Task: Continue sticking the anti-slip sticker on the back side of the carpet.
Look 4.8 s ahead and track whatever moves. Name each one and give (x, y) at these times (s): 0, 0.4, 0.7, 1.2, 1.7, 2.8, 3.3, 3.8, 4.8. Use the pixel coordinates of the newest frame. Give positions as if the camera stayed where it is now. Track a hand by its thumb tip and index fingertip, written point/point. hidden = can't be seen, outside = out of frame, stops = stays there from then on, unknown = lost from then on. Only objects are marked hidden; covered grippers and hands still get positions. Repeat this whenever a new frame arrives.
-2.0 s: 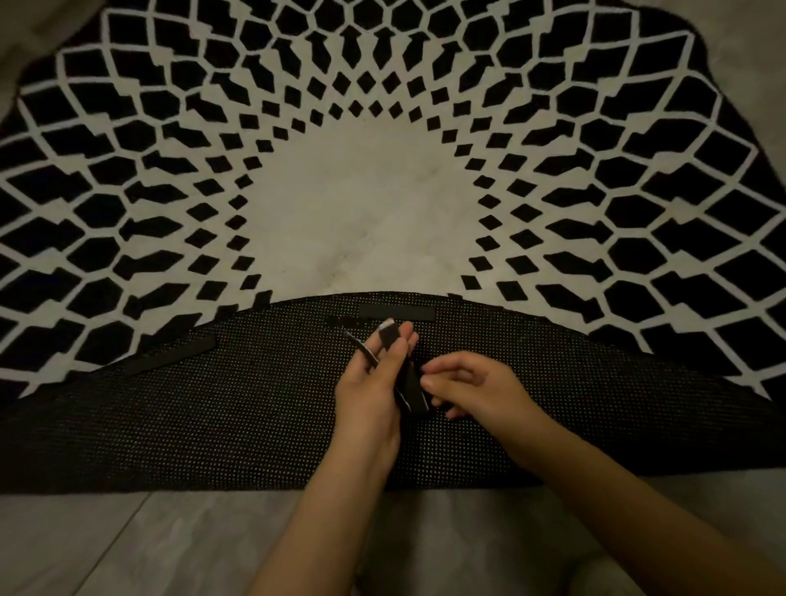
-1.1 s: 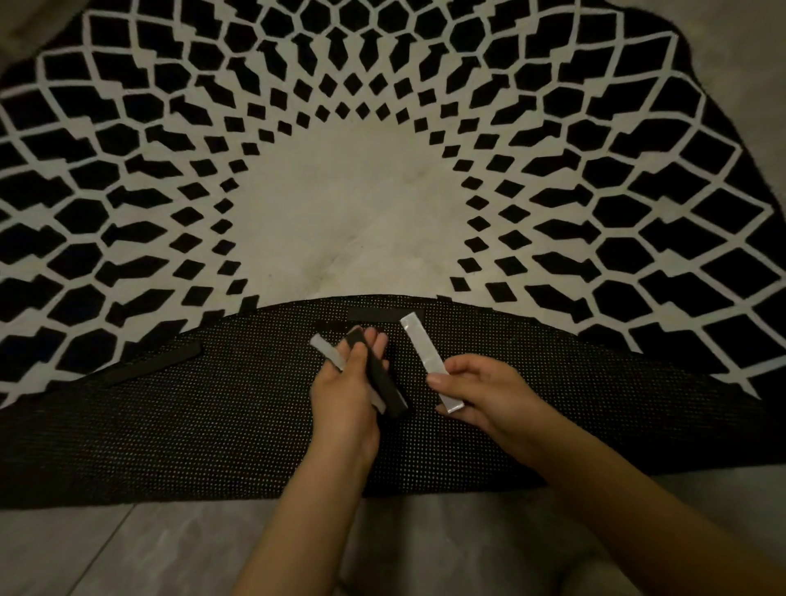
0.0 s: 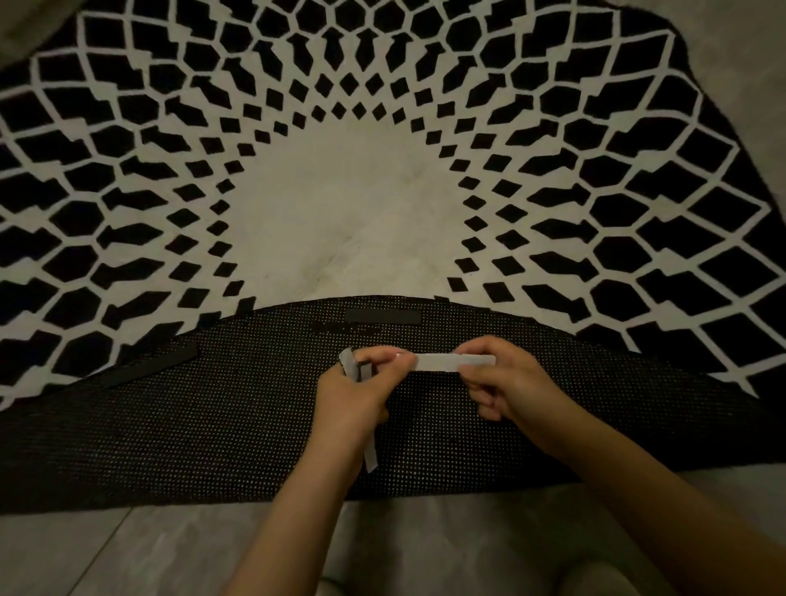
black anti-slip sticker strip: (447, 362) (447, 393) (427, 407) (421, 413) (434, 412) (353, 354) (368, 367) (417, 381) (567, 328)
black anti-slip sticker strip: (365, 372) (406, 414) (395, 393) hidden hidden hidden hidden hidden hidden
black anti-slip sticker strip: (356, 387) (395, 410) (382, 423) (388, 379) (382, 423) (307, 412) (296, 375) (351, 366) (292, 408)
white backing paper: hidden hidden hidden hidden hidden (434, 347) (454, 362) (474, 377) hidden
left hand: (409, 353)/(408, 352) (453, 435)/(449, 405) (434, 386)/(441, 369) (437, 368)/(441, 366) (428, 355)/(436, 373) (312, 354)/(324, 364) (314, 350)/(328, 362) (378, 340)/(391, 341) (339, 419)/(278, 363)
right hand: (456, 369)/(446, 361) (457, 358)/(450, 343) (449, 360)/(443, 353) (438, 366)/(442, 363) (442, 359)/(439, 357) (474, 350)/(470, 347) (516, 328)/(508, 318) (420, 383)/(422, 388) (579, 347)/(587, 347)

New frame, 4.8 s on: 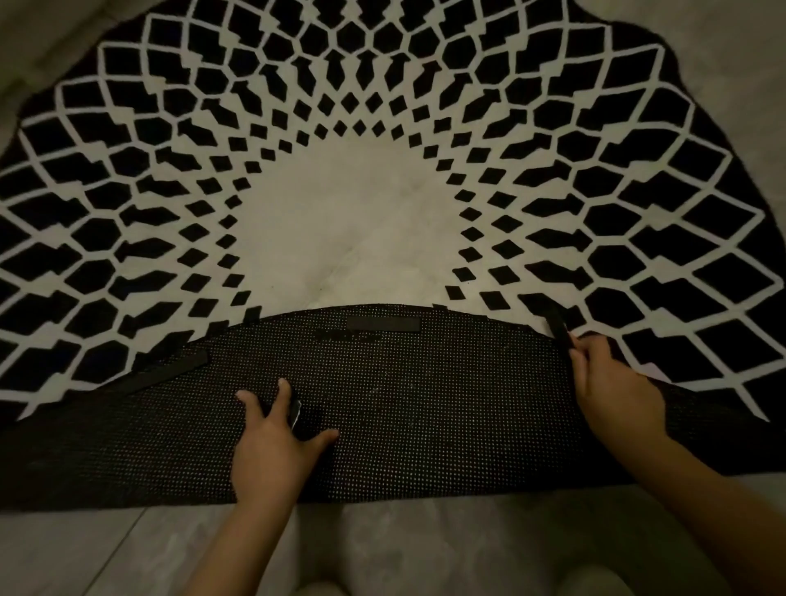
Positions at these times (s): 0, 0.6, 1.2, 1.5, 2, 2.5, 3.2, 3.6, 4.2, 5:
round black and white patterned carpet: (349, 241) (349, 241) (349, 241) (414, 202) (413, 200) (407, 203) (406, 235) stops
black anti-slip sticker strip: (561, 334) (581, 369) (619, 359) (617, 339) (559, 224) (502, 300) (524, 277) (524, 296) (524, 360) (439, 364)
black anti-slip sticker strip: (296, 413) (301, 341) (412, 290) (395, 266) hidden hidden (378, 373) (374, 367) (372, 395) (366, 399)
left hand: (341, 424)/(283, 370) (332, 371)/(299, 307) (391, 296)/(415, 254) (396, 265)/(391, 258) (234, 236)/(223, 244) (201, 330)/(193, 334) (382, 362)/(370, 320) (378, 357)/(366, 322) (372, 382)/(361, 374) (415, 347)/(406, 338)
right hand: (573, 352)/(582, 353) (588, 392)/(587, 400) (615, 377)/(626, 391) (618, 367)/(626, 385) (568, 245)/(577, 236) (513, 309)/(521, 308) (535, 276)/(545, 286) (535, 301)/(545, 305) (532, 365)/(536, 380) (448, 364)/(456, 350)

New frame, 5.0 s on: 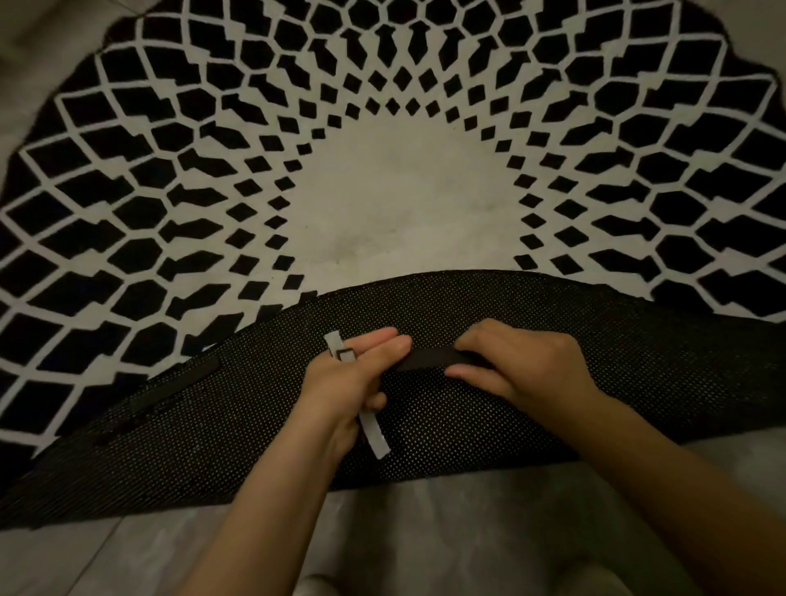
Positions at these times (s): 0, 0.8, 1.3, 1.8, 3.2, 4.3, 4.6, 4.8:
black anti-slip sticker strip: (435, 360) (406, 293) (397, 294) (399, 295) (405, 299) stops
black anti-slip sticker strip: hidden hidden hidden hidden hidden (373, 373) (394, 375) (384, 357)
black anti-slip sticker strip: (359, 396) (384, 350) (390, 355) (395, 358) (371, 342) (366, 374) (370, 368) (371, 362)
left hand: (409, 342)/(400, 333) (378, 342)/(374, 305) (366, 357)/(380, 300) (371, 359)/(391, 309) (378, 361)/(369, 305) (358, 326)/(377, 320) (378, 335)/(388, 320) (379, 326)/(386, 306)
right hand: (444, 360)/(453, 346) (421, 284)/(436, 277) (413, 285)/(421, 275) (420, 282)/(430, 277) (420, 334)/(390, 289) (485, 306)/(471, 295) (429, 334)/(420, 352) (388, 385)/(393, 395)

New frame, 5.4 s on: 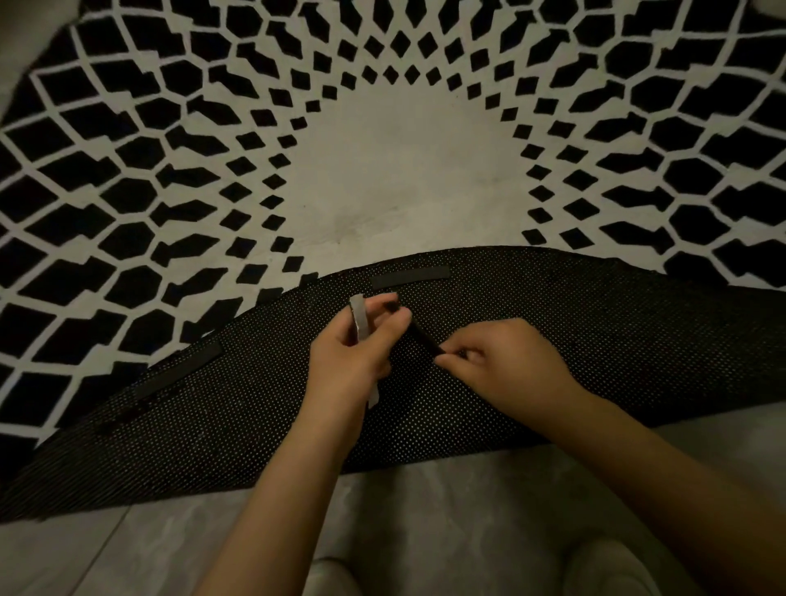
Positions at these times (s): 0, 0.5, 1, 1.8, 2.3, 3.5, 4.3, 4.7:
black anti-slip sticker strip: (419, 334) (400, 333) (430, 298) (461, 298) (422, 320) (366, 325) (447, 332) (472, 301)
black anti-slip sticker strip: (365, 344) (352, 336) (360, 328) (392, 351) (363, 345) (312, 322) (383, 321) (342, 319)
white backing paper: hidden hidden hidden hidden (522, 349) (539, 315) (523, 354) (573, 370)
left hand: (406, 310)/(403, 295) (389, 291)/(386, 286) (399, 310)/(409, 306) (438, 330)/(448, 324) (388, 320)/(409, 328) (319, 324)/(320, 332) (397, 310)/(407, 300) (363, 305)/(373, 294)
right hand: (432, 354)/(432, 356) (437, 366)/(424, 368) (446, 339)/(443, 342) (446, 324)/(433, 324) (477, 308)/(480, 315) (529, 261)/(526, 260) (468, 310)/(460, 369) (506, 296)/(502, 314)

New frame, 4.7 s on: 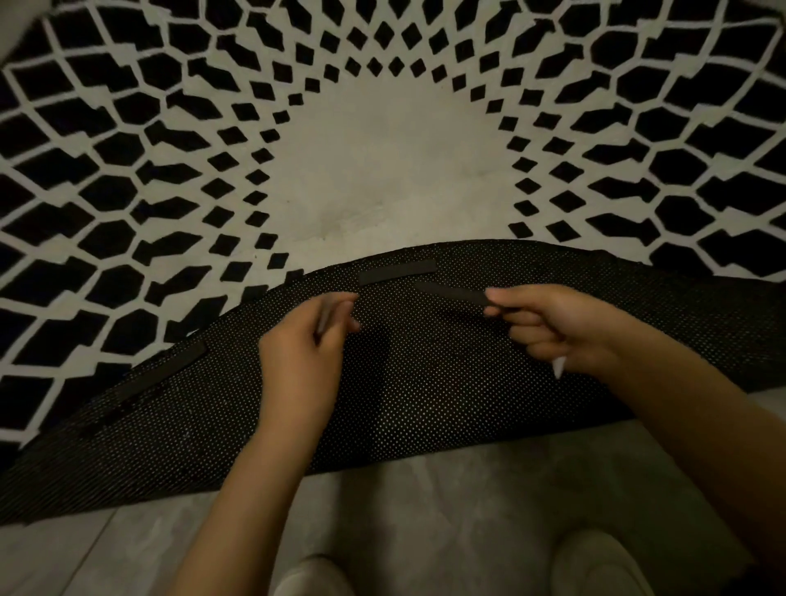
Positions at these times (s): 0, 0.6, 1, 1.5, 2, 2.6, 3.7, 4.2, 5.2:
round black and white patterned carpet: (389, 188) (389, 188) (389, 188) (389, 188) (389, 188) (337, 204) (338, 198) stops
black anti-slip sticker strip: (457, 296) (483, 271) (504, 274) (409, 358) (436, 328) (496, 329) (395, 237) (377, 230) (372, 231)
black anti-slip sticker strip: (325, 316) (320, 384) (326, 390) (192, 366) (362, 284) (345, 264) (360, 325) (379, 315) (365, 297)
white backing paper: (558, 364) hidden hidden hidden hidden hidden (448, 244) hidden hidden
left hand: (346, 302)/(357, 291) (379, 407)/(297, 341) (372, 409)/(301, 343) (232, 412)/(197, 328) (352, 286)/(370, 249) (334, 266)/(329, 257) (376, 325)/(357, 277) (379, 323)/(369, 251) (378, 325)/(359, 245)
right hand: (490, 290)/(487, 309) (506, 275)/(501, 271) (532, 278)/(533, 280) (431, 359)/(426, 363) (459, 332)/(450, 338) (527, 317)/(519, 337) (415, 238)/(410, 246) (396, 226)/(392, 234) (389, 210)/(411, 213)

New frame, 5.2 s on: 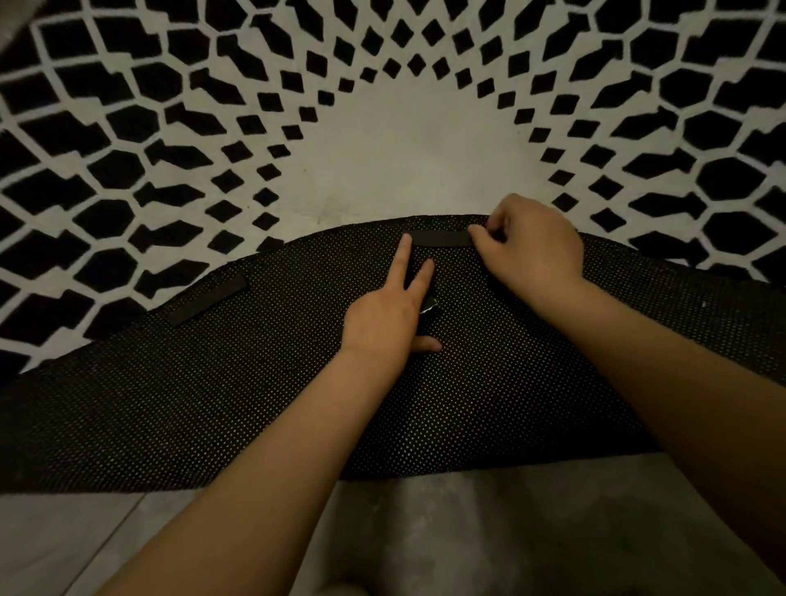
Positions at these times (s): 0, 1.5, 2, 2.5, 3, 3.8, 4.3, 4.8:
black anti-slip sticker strip: (429, 308) (412, 344) (445, 351) (449, 353) (468, 332) (468, 312) (463, 315) (453, 293)
white backing paper: hidden (549, 279) (515, 295) (511, 293) (524, 280) (504, 301) (503, 307) (547, 294)
left hand: (439, 341)/(430, 251) (400, 306)/(455, 304) (440, 319)/(486, 330) (449, 319)/(480, 335) (457, 300)/(470, 298) (459, 308)/(466, 307) (452, 308)/(465, 309) (415, 292)/(435, 297)
right hand: (471, 219)/(493, 224) (498, 255)/(487, 257) (455, 300)/(447, 289) (457, 299)/(454, 295) (478, 279)/(475, 282) (468, 297)/(462, 296) (469, 305)/(462, 305) (508, 270)/(494, 279)

